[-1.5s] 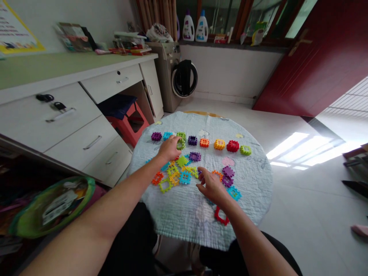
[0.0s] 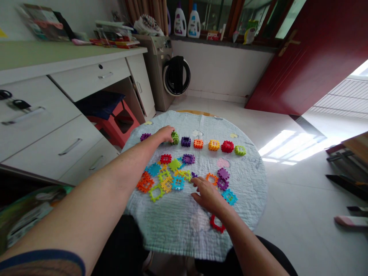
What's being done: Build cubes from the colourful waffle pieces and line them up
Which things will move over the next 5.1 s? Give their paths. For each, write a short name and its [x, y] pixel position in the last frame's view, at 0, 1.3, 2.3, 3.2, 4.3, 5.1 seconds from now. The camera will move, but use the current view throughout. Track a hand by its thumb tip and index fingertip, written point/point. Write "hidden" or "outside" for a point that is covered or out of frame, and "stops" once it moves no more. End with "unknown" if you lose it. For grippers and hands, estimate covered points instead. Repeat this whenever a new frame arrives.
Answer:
lime green waffle frame: [156, 193] [156, 193] [156, 193] [156, 193] [156, 193] [174, 197]
left hand: [172, 142]/[175, 133] [148, 168]/[150, 158] [156, 181]/[167, 175] [165, 177]/[170, 172] [146, 156]/[146, 151] [146, 170]/[147, 165]
right hand: [195, 195]/[190, 185] [194, 199]/[190, 190] [192, 206]/[189, 196] [181, 195]/[179, 184] [158, 201]/[155, 187] [175, 210]/[172, 195]

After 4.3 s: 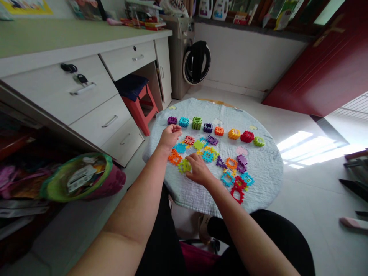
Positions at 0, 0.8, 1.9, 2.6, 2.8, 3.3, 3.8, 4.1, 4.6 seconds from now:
lime green waffle frame: [185, 166] [201, 171] [259, 139] stops
left hand: [182, 133]/[181, 129] [175, 147]/[175, 143] [189, 151]/[188, 145] [189, 151]/[188, 146] [187, 153]/[186, 146] [192, 157]/[196, 149] [192, 152]/[193, 145] [194, 150]/[193, 141] [195, 152]/[193, 151]
right hand: [188, 172]/[185, 161] [203, 180]/[200, 169] [260, 145]/[261, 136] [260, 145]/[260, 134] [261, 145]/[264, 134] [248, 163]/[246, 158] [239, 162]/[242, 158] [245, 160]/[246, 157] [244, 167]/[245, 162]

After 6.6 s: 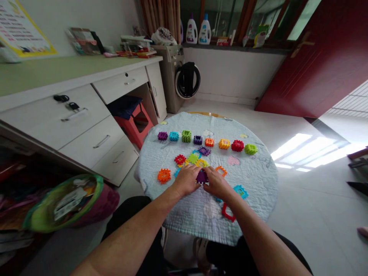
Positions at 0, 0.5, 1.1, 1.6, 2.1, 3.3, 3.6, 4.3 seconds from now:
purple waffle piece stack: [202, 176] [186, 161] [163, 134] stops
dark purple waffle frames: hidden hidden hidden hidden hidden [211, 163] [211, 163] [211, 172]
light purple waffle piece: [205, 151] [205, 151] [205, 151] [205, 151] [205, 151] [208, 153] [211, 154] [217, 160]
left hand: [201, 185]/[203, 171] [186, 166]/[185, 158] [160, 138]/[163, 130] [159, 138]/[163, 132] [165, 136]/[166, 122] [205, 157]/[208, 156] [210, 158]/[210, 154] [197, 180]/[201, 177]
right hand: [206, 184]/[201, 174] [206, 182]/[203, 166] [210, 181]/[205, 173] [212, 181]/[206, 173] [213, 182]/[208, 174] [226, 174]/[219, 169] [226, 177]/[219, 175] [215, 174]/[209, 169]

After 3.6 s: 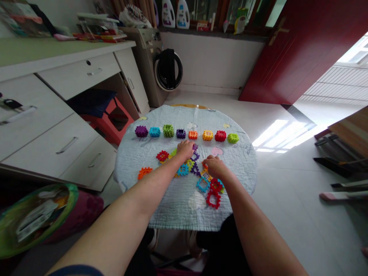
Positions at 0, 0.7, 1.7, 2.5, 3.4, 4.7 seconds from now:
dark purple waffle frames: [195, 156] [195, 165] [194, 163] [194, 162] [194, 162] [184, 135]
light purple waffle piece: [194, 147] [201, 153] stops
left hand: [193, 150]/[194, 146] [178, 175]/[183, 171] [177, 180]/[179, 180] [178, 181]/[179, 181] [178, 182]/[180, 181] [177, 179]/[180, 176]
right hand: [209, 168]/[203, 166] [198, 166]/[193, 162] [196, 177]/[193, 172] [197, 170]/[191, 157] [196, 168]/[193, 159] [186, 142]/[183, 134]

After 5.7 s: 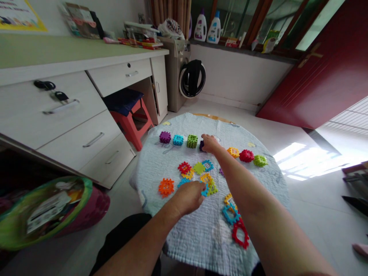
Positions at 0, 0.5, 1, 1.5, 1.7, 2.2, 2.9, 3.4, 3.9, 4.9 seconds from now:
blue waffle piece stack: hidden [254, 214] [253, 216] [250, 208] [251, 203] [246, 208] [242, 202] [232, 213] [230, 213] [217, 211]
orange waffle piece: [166, 187] [166, 187] [166, 187] [166, 187] [166, 187] [166, 187] [169, 187] [172, 186] [177, 178] [181, 180]
left hand: [204, 198]/[205, 192] [193, 184]/[194, 178] [177, 186]/[175, 174] [178, 190]/[177, 175] [179, 190]/[178, 176] [179, 189]/[179, 175] [173, 188]/[176, 174] [171, 193]/[170, 186] [181, 184]/[179, 180] [179, 194]/[184, 176]
right hand: [204, 148]/[201, 139] [226, 152]/[226, 141] [256, 213]/[248, 204] [250, 218]/[249, 202] [253, 210]/[250, 199] [247, 202]/[248, 197] [242, 208]/[243, 196] [235, 216]/[234, 202] [231, 219]/[230, 204] [219, 218]/[215, 198]

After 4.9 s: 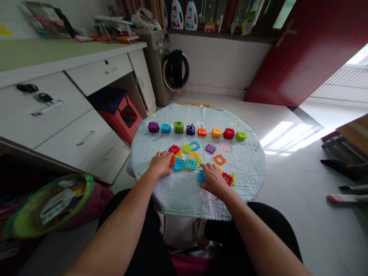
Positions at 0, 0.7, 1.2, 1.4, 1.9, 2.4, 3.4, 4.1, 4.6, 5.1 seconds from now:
blue waffle piece stack: [202, 176] [202, 174] [199, 171] [197, 174] [199, 179] [199, 180] [199, 182] [166, 125] stops
orange waffle piece: [172, 161] [190, 165] [191, 170] hidden hidden hidden hidden [186, 170] stops
left hand: [170, 170]/[173, 156] [189, 164]/[191, 159] [196, 174]/[200, 164] [198, 180]/[202, 169] [197, 186]/[198, 172] [197, 186]/[199, 173] [196, 188]/[197, 179] [164, 130]/[165, 122] [164, 129]/[167, 123] [168, 131]/[170, 117]
right hand: [204, 182]/[201, 169] [205, 180]/[200, 166] [202, 177]/[198, 158] [199, 180]/[195, 160] [203, 186]/[198, 166] [203, 184]/[196, 163] [219, 164]/[219, 148] [215, 162]/[214, 149] [215, 163]/[213, 149] [217, 160]/[216, 148]

